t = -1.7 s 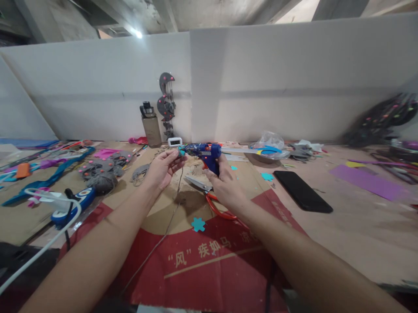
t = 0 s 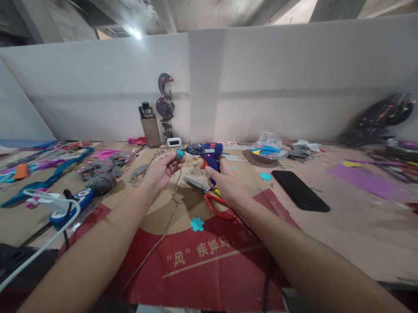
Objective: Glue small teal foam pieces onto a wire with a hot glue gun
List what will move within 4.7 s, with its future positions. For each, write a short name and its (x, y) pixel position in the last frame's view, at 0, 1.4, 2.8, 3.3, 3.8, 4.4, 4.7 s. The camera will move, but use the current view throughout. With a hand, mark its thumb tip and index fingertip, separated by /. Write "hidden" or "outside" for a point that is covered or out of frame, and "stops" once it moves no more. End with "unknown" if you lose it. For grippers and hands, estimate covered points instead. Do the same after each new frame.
teal foam flower on grey wire: (180, 154) (196, 161) (197, 164) (196, 165) (196, 166) (198, 167) (199, 167)
blue hot glue gun: (208, 151) (229, 168) stops
left hand: (175, 154)/(179, 153) (193, 164)/(194, 160) (196, 162)/(196, 165) (196, 163)/(195, 166) (196, 163)/(195, 167) (197, 163)/(197, 167) (198, 164)/(198, 166)
right hand: (207, 166)/(207, 158) (195, 167)/(204, 162) (202, 164)/(201, 169) (200, 165)/(201, 171) (201, 164)/(204, 165) (203, 165)/(201, 167) (205, 165)/(204, 169)

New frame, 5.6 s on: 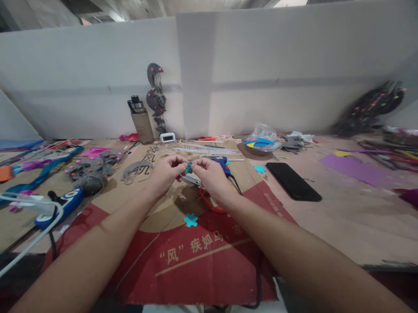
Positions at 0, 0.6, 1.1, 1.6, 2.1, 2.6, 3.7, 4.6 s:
left hand: (188, 166)/(189, 165) (189, 164)/(190, 166) (190, 166)/(188, 166) (183, 157)/(188, 164) (188, 165)/(188, 167) (182, 157)/(187, 165) (181, 158)/(185, 166) (187, 169)/(187, 170)

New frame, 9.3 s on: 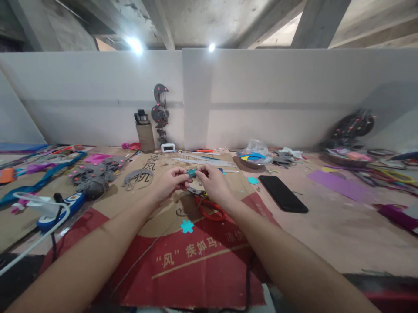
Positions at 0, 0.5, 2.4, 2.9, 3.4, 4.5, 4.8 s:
teal foam flower on grey wire: (191, 173) (190, 176) (179, 164) (171, 160) (166, 158) stops
blue hot glue gun: (219, 170) (219, 170) (215, 159) (208, 152) (196, 159) (193, 162) (194, 162)
left hand: (191, 175)/(188, 176) (191, 179)/(190, 181) (183, 167)/(182, 169) (174, 163)/(174, 165) (169, 161)/(169, 163) stops
right hand: (197, 171)/(197, 175) (194, 175)/(193, 175) (219, 169)/(218, 169) (208, 165)/(206, 161) (195, 170)/(193, 166) (194, 173)/(192, 162) (194, 174)/(193, 162)

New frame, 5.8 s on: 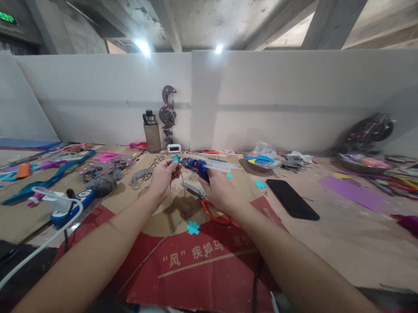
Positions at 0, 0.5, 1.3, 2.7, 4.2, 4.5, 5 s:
teal foam flower on grey wire: (175, 159) (176, 159) (188, 162) (191, 170) (191, 174) (187, 169) (194, 172)
blue hot glue gun: (198, 166) (211, 162) (224, 175) (224, 175) (224, 175) (224, 175) hidden
right hand: (199, 177)/(198, 168) (208, 171)/(206, 171) (191, 174)/(196, 170) (203, 169)/(200, 175) (199, 172)/(197, 181) (199, 173)/(198, 177) (201, 172)/(200, 174)

